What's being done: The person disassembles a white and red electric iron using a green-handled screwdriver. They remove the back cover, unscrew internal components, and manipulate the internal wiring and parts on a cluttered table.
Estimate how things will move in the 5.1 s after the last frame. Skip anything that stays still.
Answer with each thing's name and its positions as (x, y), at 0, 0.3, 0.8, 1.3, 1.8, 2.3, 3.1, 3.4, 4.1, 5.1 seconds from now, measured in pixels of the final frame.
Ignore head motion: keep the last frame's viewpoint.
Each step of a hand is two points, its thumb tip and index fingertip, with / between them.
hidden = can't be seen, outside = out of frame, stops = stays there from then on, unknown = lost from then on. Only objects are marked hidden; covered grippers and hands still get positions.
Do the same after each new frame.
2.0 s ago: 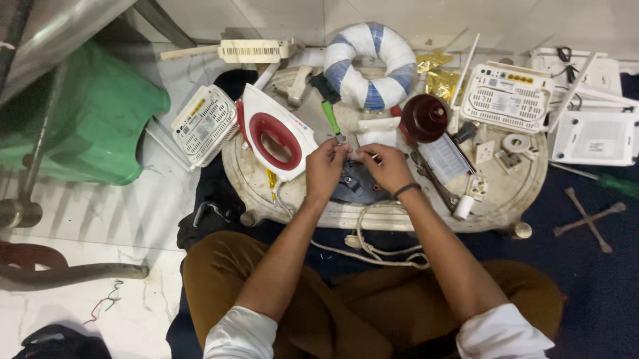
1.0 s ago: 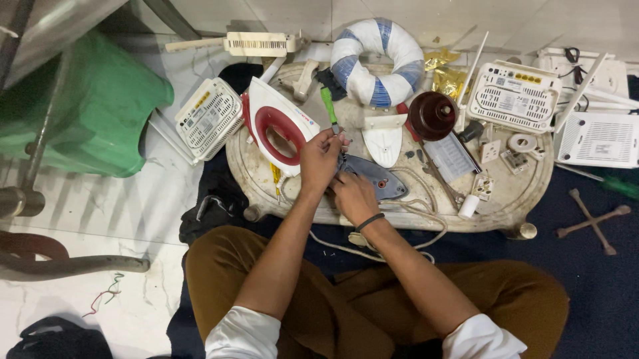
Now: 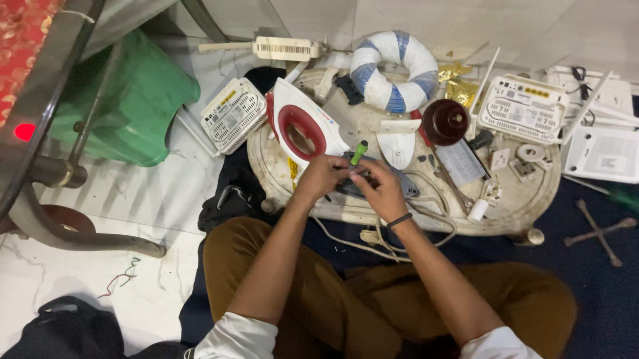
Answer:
green-handled screwdriver: (357, 156) (356, 159) (355, 166) stops
right hand: (355, 178)/(358, 163) (350, 168)/(356, 163) (350, 174)/(354, 168) (350, 177)/(354, 169) (350, 178)/(351, 168) (348, 179)/(350, 169) (351, 183)/(357, 170) (352, 179)/(354, 167) (352, 179)/(354, 160) (345, 188)/(351, 167)

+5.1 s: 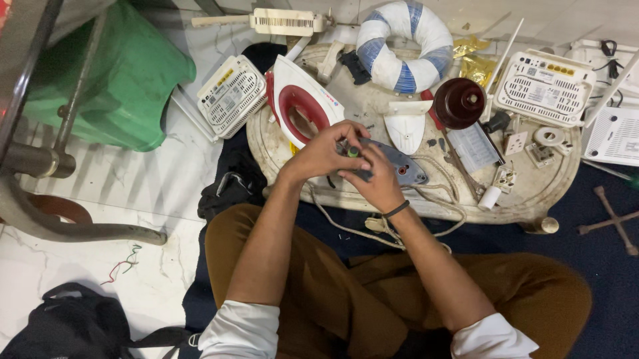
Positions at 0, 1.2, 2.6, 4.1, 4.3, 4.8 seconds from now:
left hand: (366, 167)/(357, 149) (364, 167)/(372, 152) (363, 171)/(367, 149) (366, 173)/(355, 153) (365, 169)/(366, 148) (366, 166)/(370, 142)
right hand: (347, 173)/(354, 150) (358, 162)/(360, 148) (359, 163)/(361, 151) (353, 169)/(359, 153) (361, 162)/(364, 144) (359, 161)/(363, 146)

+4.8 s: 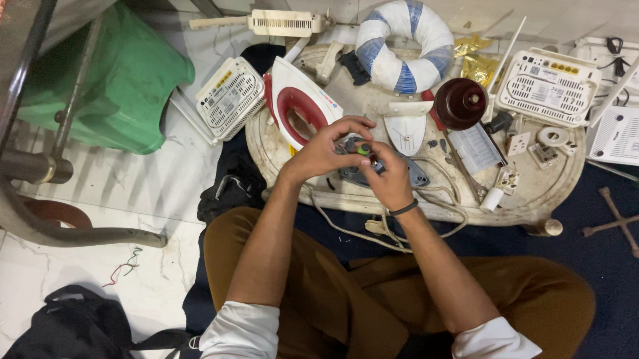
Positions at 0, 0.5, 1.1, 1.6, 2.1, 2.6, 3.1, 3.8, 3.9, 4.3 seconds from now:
left hand: (366, 165)/(370, 140) (365, 166)/(370, 141) (365, 166)/(370, 141) (365, 167)/(369, 144) (361, 163)/(365, 147) (364, 168)/(355, 149) (359, 163)/(361, 143) (361, 167)/(351, 147) (362, 167)/(352, 147) (361, 166)/(358, 144)

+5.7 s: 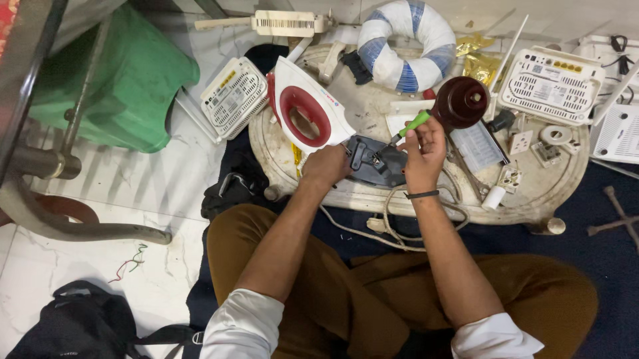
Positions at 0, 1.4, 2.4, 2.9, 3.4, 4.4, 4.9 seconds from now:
green-handled screwdriver: (409, 128) (383, 133) (368, 150) stops
left hand: (347, 169)/(341, 163) (340, 173)/(339, 169) (347, 176)/(338, 168) (339, 180)/(339, 170) (347, 176)/(338, 168) stops
right hand: (410, 131)/(420, 117) (383, 142)/(382, 125) (369, 157)/(368, 141) stops

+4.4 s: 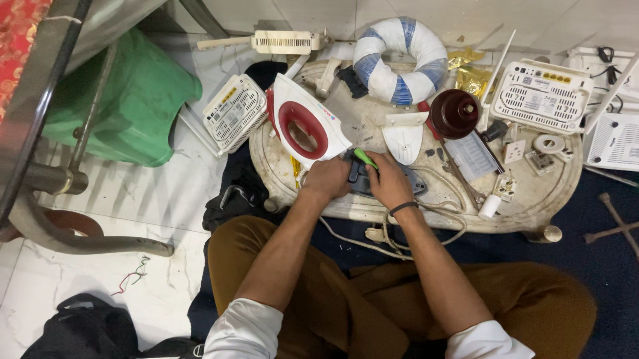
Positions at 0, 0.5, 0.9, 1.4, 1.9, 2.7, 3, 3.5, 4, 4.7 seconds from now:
green-handled screwdriver: (366, 160) (367, 158) (366, 159) (366, 158) (367, 157) (367, 158) (370, 158) (380, 154) (383, 154) (393, 173)
left hand: (343, 186)/(342, 175) (347, 184)/(341, 179) (346, 182)/(341, 176) (343, 178)/(343, 178) (342, 177)/(343, 174) (351, 184)/(342, 177) (361, 174)/(354, 169) (364, 158)/(360, 157) (356, 171)/(365, 156) (352, 201)/(361, 149)
right hand: (367, 167)/(367, 153) (369, 165)/(368, 151) (369, 166)/(369, 152) (369, 165)/(368, 152) (370, 165)/(369, 152) (369, 166)/(368, 151) (368, 165)/(369, 148) (371, 159)/(375, 150) (379, 162)/(382, 152) (389, 192)/(398, 173)

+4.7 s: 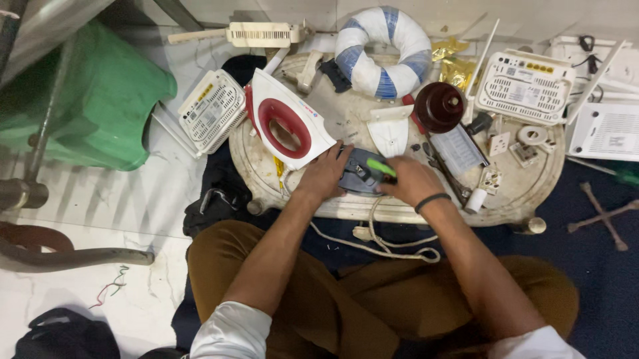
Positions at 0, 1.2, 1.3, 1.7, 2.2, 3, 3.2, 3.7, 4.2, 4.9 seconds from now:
green-handled screwdriver: (382, 169) (401, 161) (403, 160) (406, 157) (407, 156) (390, 158) (388, 166) (386, 163) (380, 178) (398, 169)
dark grey iron base cover: (364, 173) (370, 166) (369, 165) (367, 164) (365, 164) (368, 161) (362, 161) (342, 153) (341, 137) (332, 137)
metal iron soleplate: hidden (369, 188) (369, 186) (370, 188) (370, 188) (371, 185) (370, 186) (365, 173) (363, 173) (376, 173)
left hand: (341, 197)/(350, 144) (325, 178)/(343, 136) (317, 182)/(333, 142) (316, 167)/(331, 142) (329, 167)/(341, 147) (365, 184)/(371, 127) (357, 189)/(366, 126) (339, 181)/(354, 129) (334, 153)/(341, 109) (328, 137)/(328, 119)
right hand: (378, 188)/(387, 169) (388, 185)/(400, 155) (387, 184)/(400, 152) (391, 182)/(404, 154) (393, 178)/(402, 159) (372, 173)/(382, 142) (370, 181)/(375, 143) (375, 184)/(377, 152) (384, 197)/(391, 159) (398, 198)/(402, 161)

